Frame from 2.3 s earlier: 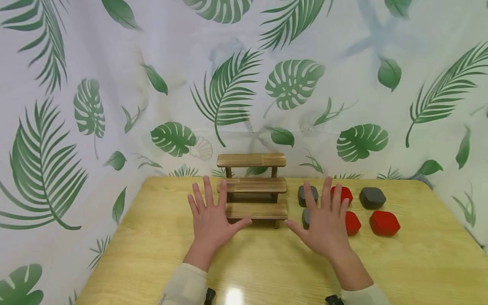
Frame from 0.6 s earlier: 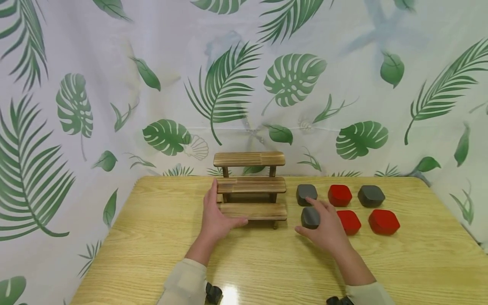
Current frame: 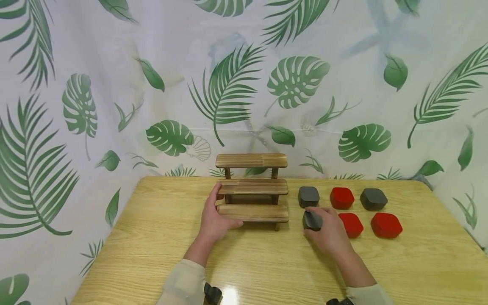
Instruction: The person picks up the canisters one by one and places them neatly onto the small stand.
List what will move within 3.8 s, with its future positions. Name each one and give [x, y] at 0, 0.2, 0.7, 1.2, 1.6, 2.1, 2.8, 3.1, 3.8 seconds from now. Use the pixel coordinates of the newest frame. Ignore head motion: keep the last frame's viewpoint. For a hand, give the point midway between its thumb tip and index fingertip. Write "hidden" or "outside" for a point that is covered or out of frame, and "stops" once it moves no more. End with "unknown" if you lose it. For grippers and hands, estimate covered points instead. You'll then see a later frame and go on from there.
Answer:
dark gray canister: [313, 220] [313, 220] [313, 219] [313, 211] [312, 206] [307, 197] [298, 187] [294, 183] [288, 175]
right hand: [308, 214] [308, 214] [307, 213] [307, 205] [305, 199] [300, 190] [292, 181] [289, 178] [283, 171]

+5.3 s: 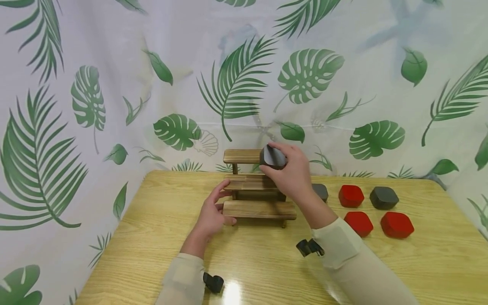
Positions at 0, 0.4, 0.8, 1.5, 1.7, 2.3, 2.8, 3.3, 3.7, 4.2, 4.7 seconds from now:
dark gray canister: [273, 157] [264, 153] [253, 150] [246, 148] [244, 149] stops
right hand: [270, 155] [263, 150] [253, 148] [245, 147] [243, 149] [243, 148] [242, 149] [248, 149] [253, 149] [261, 150] [269, 151]

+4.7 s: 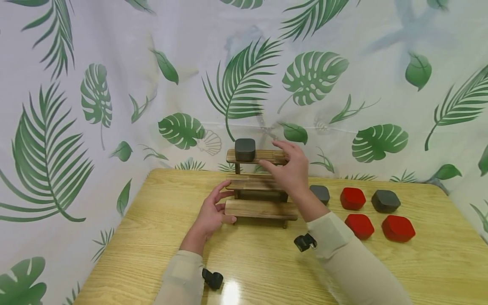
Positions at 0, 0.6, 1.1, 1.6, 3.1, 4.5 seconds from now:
right hand: [272, 151] [284, 152] [292, 153] [303, 161] [312, 181] [314, 190]

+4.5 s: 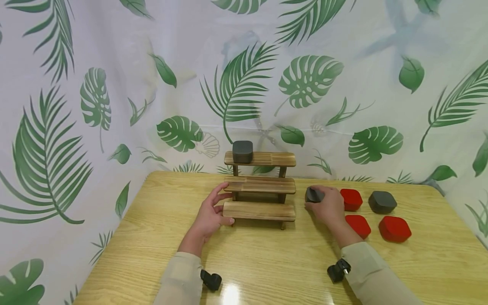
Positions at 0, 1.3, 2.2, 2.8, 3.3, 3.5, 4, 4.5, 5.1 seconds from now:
dark gray canister: [315, 196] [316, 181] [315, 167] [311, 159] [304, 156] [301, 156] [294, 155] [287, 154] [281, 152]
right hand: [311, 191] [311, 175] [310, 163] [307, 156] [301, 154] [298, 154] [291, 153] [284, 152] [279, 151]

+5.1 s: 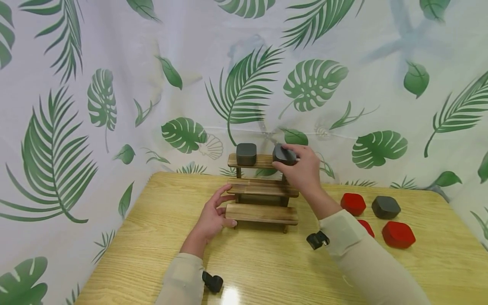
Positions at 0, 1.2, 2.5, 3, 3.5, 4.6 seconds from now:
right hand: [283, 154] [280, 153] [297, 159] [302, 163] [310, 169] [332, 181]

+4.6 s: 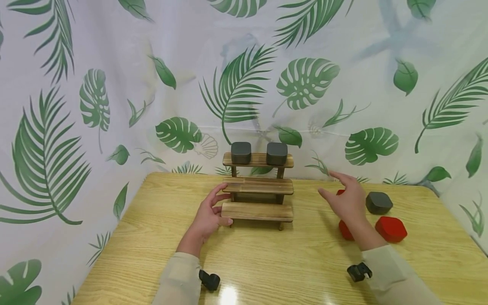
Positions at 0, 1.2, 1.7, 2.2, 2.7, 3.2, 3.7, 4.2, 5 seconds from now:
right hand: [326, 178] [343, 187] [344, 191] [343, 195] [341, 195] [340, 194] [339, 194] [337, 194] [330, 188]

